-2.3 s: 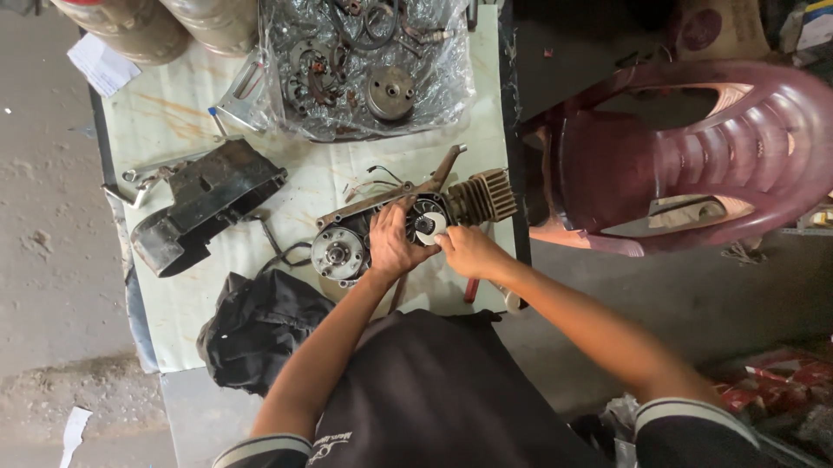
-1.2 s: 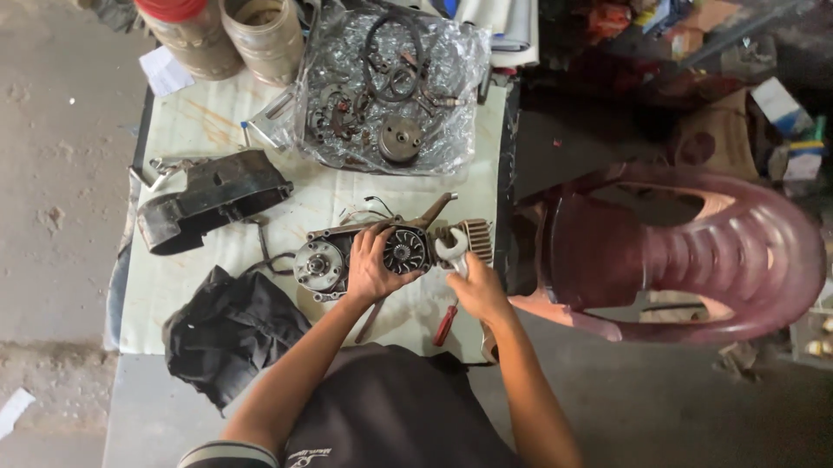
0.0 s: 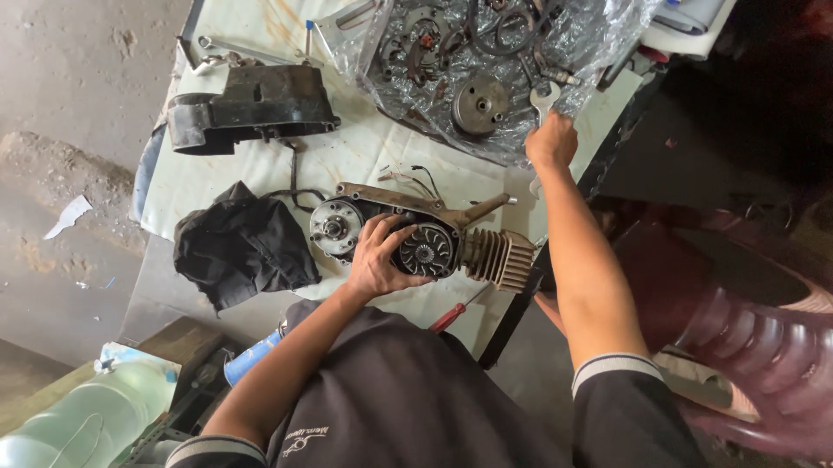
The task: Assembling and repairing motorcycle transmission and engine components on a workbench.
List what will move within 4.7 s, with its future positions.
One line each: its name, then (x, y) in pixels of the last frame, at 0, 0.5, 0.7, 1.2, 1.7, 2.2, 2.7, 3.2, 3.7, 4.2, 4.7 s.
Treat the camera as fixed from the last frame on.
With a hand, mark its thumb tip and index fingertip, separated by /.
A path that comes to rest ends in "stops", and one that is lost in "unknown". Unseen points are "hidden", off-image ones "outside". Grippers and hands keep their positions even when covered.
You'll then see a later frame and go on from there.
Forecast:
curved metal clutch shoe: hidden hidden hidden hidden hidden hidden hidden hidden (431, 94) (416, 133) (401, 184)
left hand: (427, 279)/(415, 226) (427, 280)/(416, 224) (426, 282)/(415, 226) (427, 285)/(416, 228) (418, 289)/(414, 231) (392, 287)/(394, 248) (383, 245)/(382, 217) (387, 214)/(387, 191) (387, 192)/(385, 178) (400, 146)/(409, 139) (386, 186)/(399, 184)
right hand: (535, 129)/(547, 121) (523, 121)/(528, 114) (501, 122)/(507, 114) (508, 124)/(514, 120) (509, 125)/(505, 127) (503, 205)/(504, 195) (515, 152)/(514, 143) (445, 110)/(451, 105) (422, 104)/(434, 97) (409, 148)/(423, 142) (415, 214)/(430, 192)

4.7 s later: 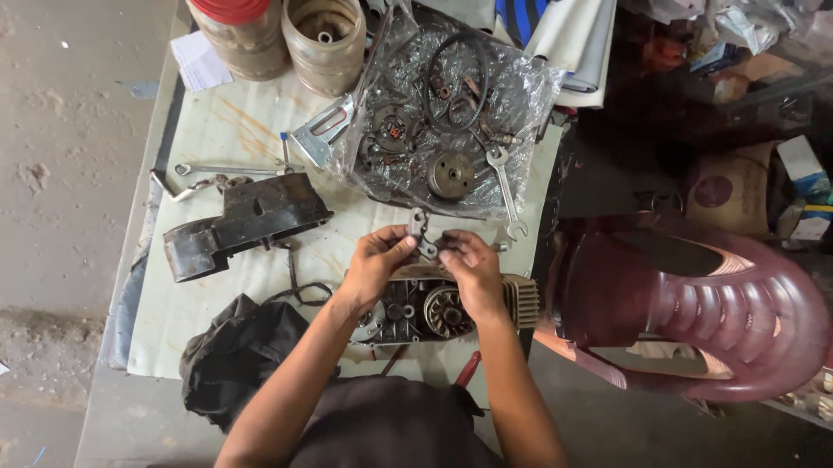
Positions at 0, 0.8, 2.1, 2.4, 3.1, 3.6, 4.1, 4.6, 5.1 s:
curved metal clutch shoe: (422, 234) (430, 278) (428, 305) (426, 314) (415, 287) (413, 288) (415, 286) (418, 292) (418, 292)
left hand: (412, 239)/(419, 234) (418, 281)/(425, 274) (414, 316)/(440, 259) (415, 326)/(436, 272) (369, 316)/(359, 292) (384, 316)/(384, 297) (383, 314)/(386, 296) (393, 307)/(389, 283) (373, 253)/(372, 251)
right hand: (443, 256)/(446, 234) (440, 305)/(449, 277) (460, 315)/(465, 296) (445, 298)/(434, 290) (417, 283)/(416, 274) (411, 286)/(418, 274) (410, 294)/(417, 277) (437, 270)/(442, 256) (434, 133)/(439, 128)

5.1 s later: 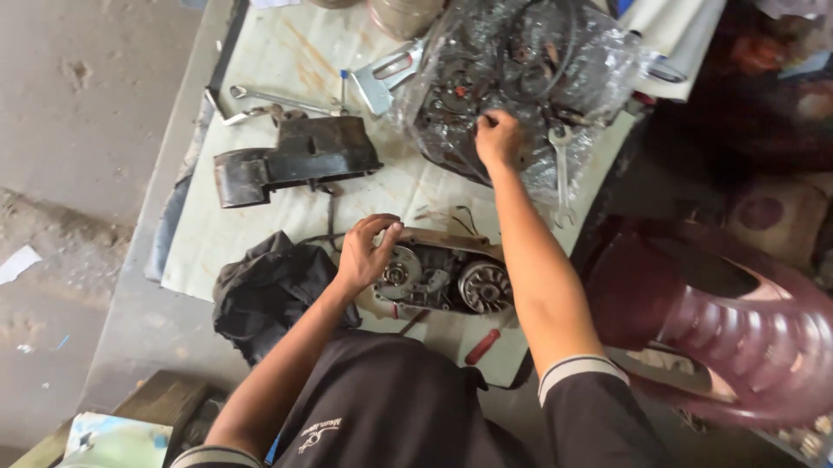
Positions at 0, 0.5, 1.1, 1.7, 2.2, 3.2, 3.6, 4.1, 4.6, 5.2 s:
curved metal clutch shoe: hidden (493, 102) (399, 226) (384, 236) (383, 237) (381, 235) stops
curved metal clutch shoe: hidden hidden hidden hidden hidden hidden hidden (441, 125) (455, 143) (402, 278)
left hand: (398, 227)/(396, 225) (394, 212)/(392, 211) (380, 228)/(387, 215) (369, 231)/(375, 219) (369, 232)/(374, 221) (365, 228)/(373, 219) (370, 229)/(376, 220) (365, 222)/(373, 223) (357, 221)/(360, 218) (389, 284)/(399, 270)
right hand: (480, 116)/(486, 112) (487, 99)/(492, 105) (427, 230)/(416, 235) (404, 246)/(401, 243) (402, 248)/(404, 242) (401, 247)/(401, 239) (407, 244)/(407, 233) (437, 121)/(446, 113) (458, 131)/(451, 136) (399, 312)/(397, 305)

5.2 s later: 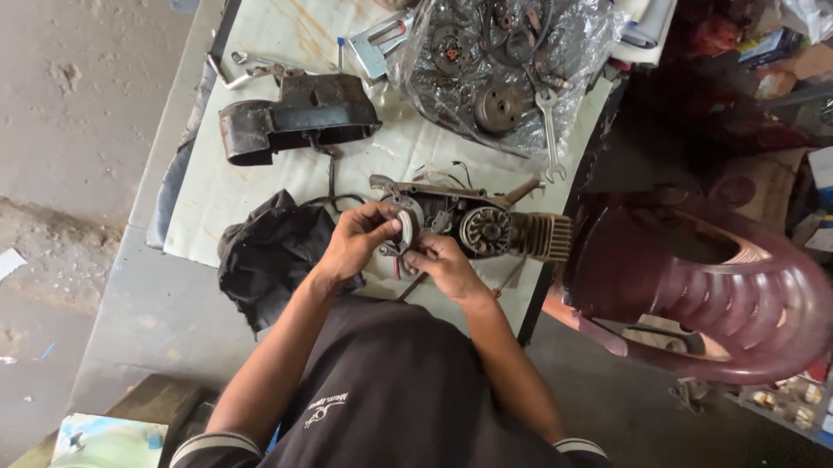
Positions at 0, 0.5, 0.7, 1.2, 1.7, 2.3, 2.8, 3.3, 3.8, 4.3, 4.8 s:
curved metal clutch shoe: (406, 231) (394, 258) (392, 253) (383, 255) (378, 255) stops
left hand: (397, 224)/(405, 214) (369, 239)/(372, 228) (366, 239)/(370, 237) (370, 235)/(373, 238) (369, 237)/(366, 232) (378, 220)/(370, 215) (444, 112)/(436, 107) (449, 60)/(451, 53) (445, 59)/(443, 55) (450, 70)/(448, 62) (448, 89)/(446, 86)
right hand: (406, 257)/(403, 252) (416, 258)/(411, 256) (408, 253)/(403, 252) (394, 253)/(391, 255) (384, 257)/(381, 264) (406, 257)/(399, 260) (468, 110)/(467, 108) (457, 67)/(460, 59) (454, 63)/(460, 53) (456, 68)/(459, 58) (459, 83)/(466, 76)

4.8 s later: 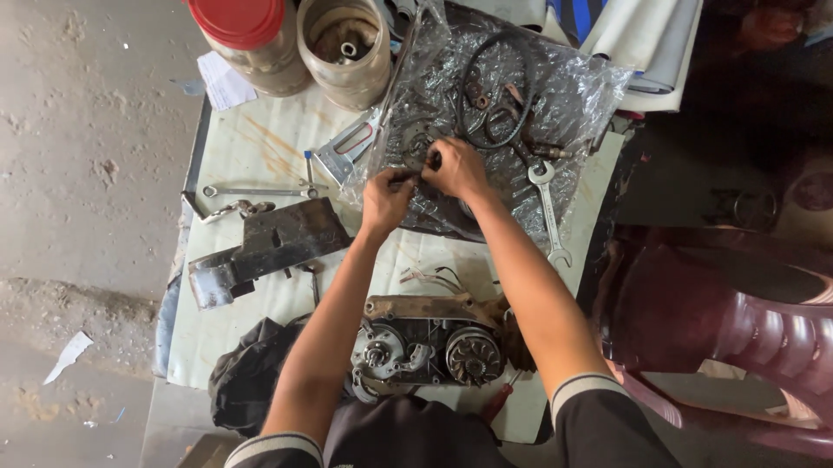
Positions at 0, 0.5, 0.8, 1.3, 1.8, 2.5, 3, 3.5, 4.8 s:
small red rubber bushings: hidden (417, 225) (404, 361) outside hidden hidden hidden (285, 395) (285, 395)
left hand: (410, 181)/(410, 174) (415, 233)/(413, 213) (400, 366)/(398, 337) outside (302, 371)/(311, 360) (299, 353)/(309, 343) (319, 362)/(328, 351) (328, 364)/(337, 355) (313, 363)/(321, 353)
right hand: (425, 168)/(433, 157) (425, 229)/(425, 220) (423, 356)/(427, 340) outside/(375, 462) (341, 355)/(336, 342) (339, 334)/(335, 327) (340, 355)/(330, 345) (337, 390)/(337, 378) (306, 379)/(298, 373)

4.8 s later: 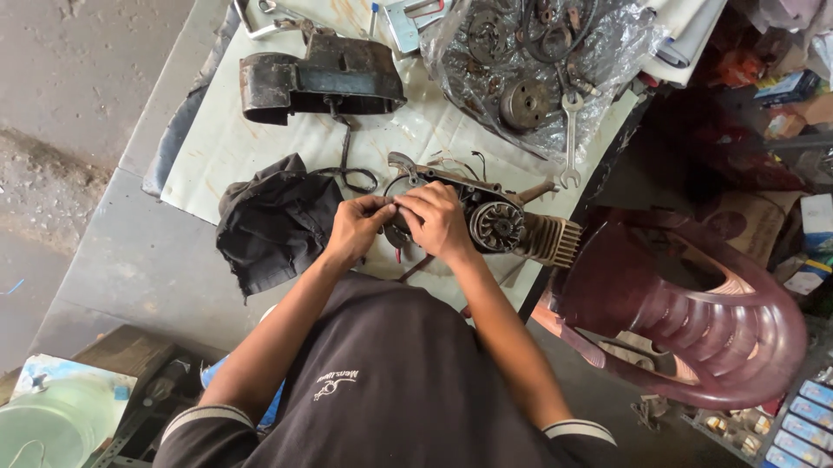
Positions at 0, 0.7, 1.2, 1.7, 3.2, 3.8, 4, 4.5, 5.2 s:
curved metal clutch shoe: (457, 219) (457, 219) (457, 219) (457, 219) (451, 200) (449, 199) (451, 195) (429, 186) (425, 186)
curved metal clutch shoe: (402, 162) (402, 162) (402, 162) (402, 162) (402, 162) (402, 162) (402, 162) (384, 171) (388, 180)
curved metal clutch shoe: (394, 237) (394, 237) (394, 237) (394, 237) (417, 237) (417, 237) (420, 230) (411, 230) (413, 229)
left hand: (392, 208)/(395, 205) (372, 199)/(373, 195) (380, 205)/(379, 198) (383, 239)/(391, 198) (419, 238)/(418, 196) (417, 235)/(422, 212) (417, 235)/(418, 203) (413, 237)/(367, 169) (409, 232)/(374, 166)
right hand: (401, 208)/(399, 199) (395, 204)/(390, 196) (394, 206)/(392, 201) (467, 214)/(471, 204) (436, 226)/(444, 215) (430, 218)/(430, 223) (436, 211)/(453, 204) (428, 191)/(432, 173) (420, 209)/(424, 171)

